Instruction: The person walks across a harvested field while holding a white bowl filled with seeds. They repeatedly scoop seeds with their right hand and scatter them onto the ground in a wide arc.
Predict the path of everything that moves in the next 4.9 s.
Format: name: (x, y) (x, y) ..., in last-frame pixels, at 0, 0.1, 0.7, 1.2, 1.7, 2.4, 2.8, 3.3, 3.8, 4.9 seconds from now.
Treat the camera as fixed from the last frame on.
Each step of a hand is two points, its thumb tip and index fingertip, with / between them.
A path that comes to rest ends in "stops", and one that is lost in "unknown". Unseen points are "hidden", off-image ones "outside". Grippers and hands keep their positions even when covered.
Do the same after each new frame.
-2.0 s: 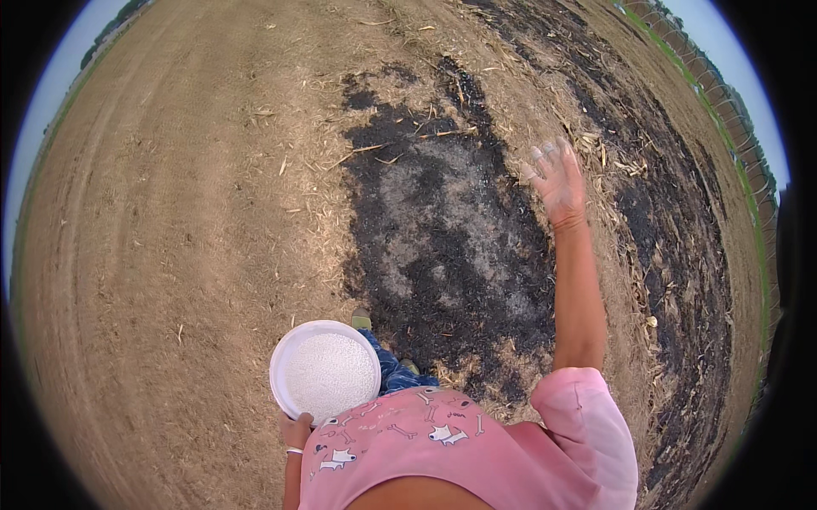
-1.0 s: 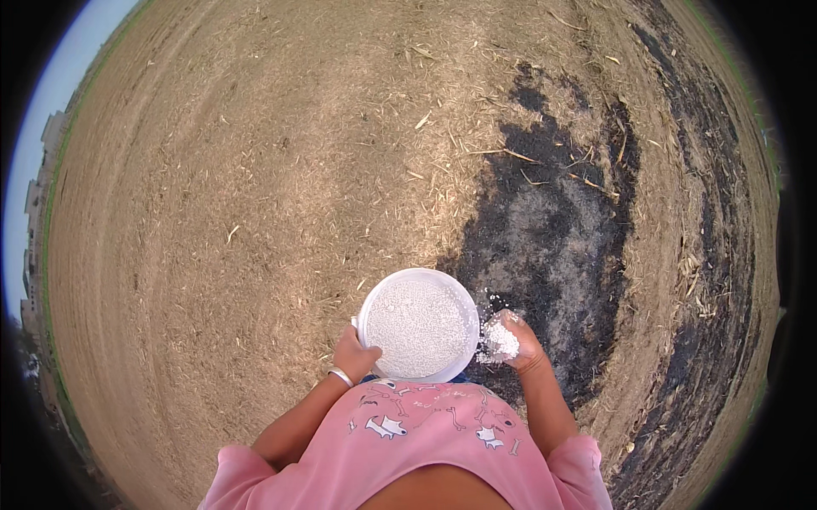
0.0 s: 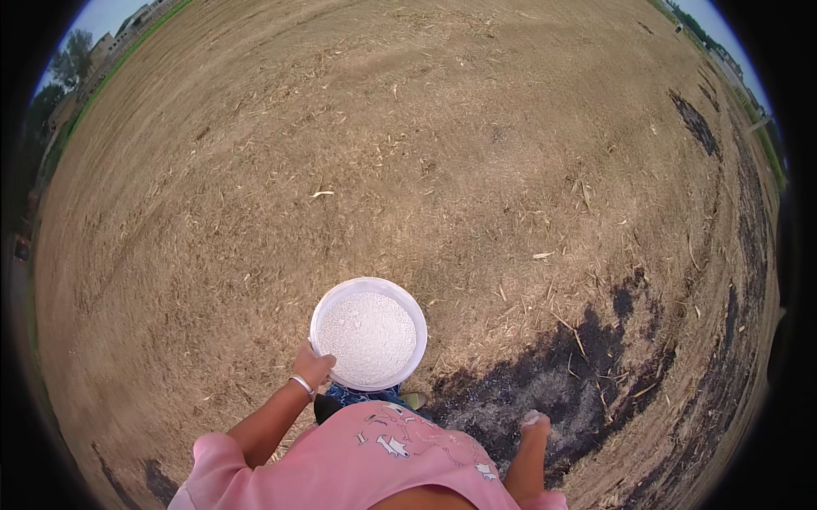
white bowl of seeds: (368, 333) (361, 326) (389, 286) (449, 275) (512, 299) (449, 268) (463, 257) (548, 258) (574, 238) (594, 185)
left hand: (334, 357)/(326, 347) (330, 350)/(321, 339) (356, 304)/(340, 294) (415, 282)/(402, 268) (478, 286)/(473, 269) (416, 275)/(408, 259) (433, 272)/(425, 257) (522, 260)/(515, 246) (555, 232)/(550, 221) (582, 168)/(575, 162)
right hand: (537, 406)/(535, 407) (521, 330)/(519, 326) (565, 346)/(560, 343) (485, 261)/(486, 246) (497, 287)/(491, 291) (670, 294)/(666, 294) (533, 457)/(534, 454) (642, 376)/(639, 372) (678, 322)/(672, 324) (662, 270)/(658, 268)

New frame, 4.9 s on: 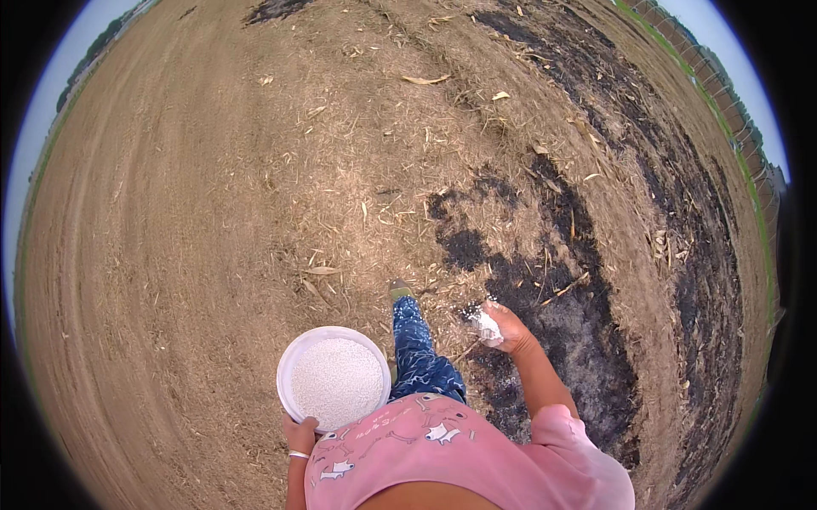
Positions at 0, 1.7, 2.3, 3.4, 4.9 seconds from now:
white bowl of seeds: (333, 379) (341, 257) (307, 280) (244, 313) (247, 189)
left hand: (313, 420)/(302, 409) (320, 298)/(309, 293) (306, 321)/(296, 326) (255, 340)/(254, 348) (239, 212)/(230, 230)
right hand: (490, 305)/(483, 316) (337, 264)/(332, 252) (345, 188)/(346, 195) (254, 147)/(251, 150) (251, 225)/(260, 223)

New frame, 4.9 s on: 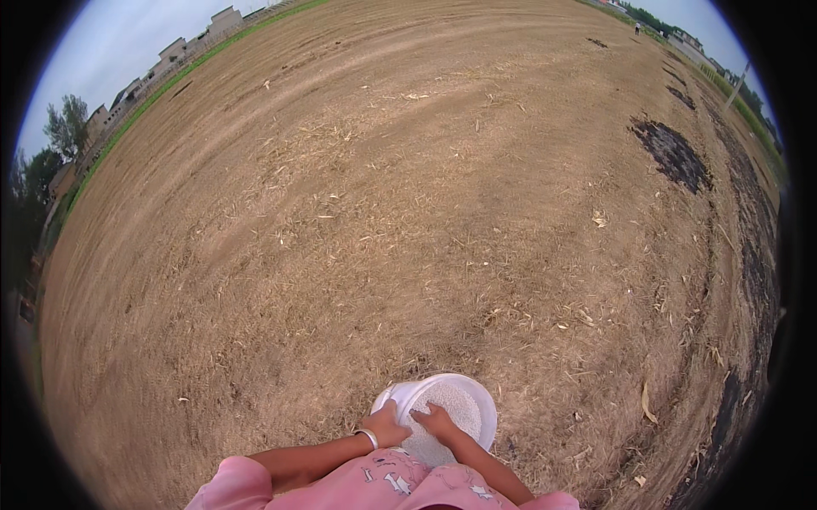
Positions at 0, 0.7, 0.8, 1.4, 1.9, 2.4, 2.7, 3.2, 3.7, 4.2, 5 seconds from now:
white bowl of seeds: (442, 417) (421, 409) (419, 410) (437, 408) (528, 407) (557, 393) (558, 363) (561, 307) (578, 287) (606, 297) (651, 312)
left hand: (408, 429)/(391, 411) (386, 429)/(375, 413) (384, 430)/(373, 415) (403, 427)/(395, 414) (495, 417)/(483, 399) (526, 399)/(522, 380) (530, 369)/(526, 360) (542, 320)/(535, 314) (561, 290)/(555, 283) (594, 292)/(585, 284) (641, 294)/(636, 286)
right hand: (410, 412)/(422, 402) (606, 339)/(602, 338) (620, 321)/(616, 322) (652, 350)/(646, 342) (528, 406)/(539, 389) (581, 385)/(572, 384) (627, 414)/(622, 414) (698, 354)/(694, 353) (684, 375)/(681, 372) (625, 456)/(623, 456) (640, 307)/(642, 303)

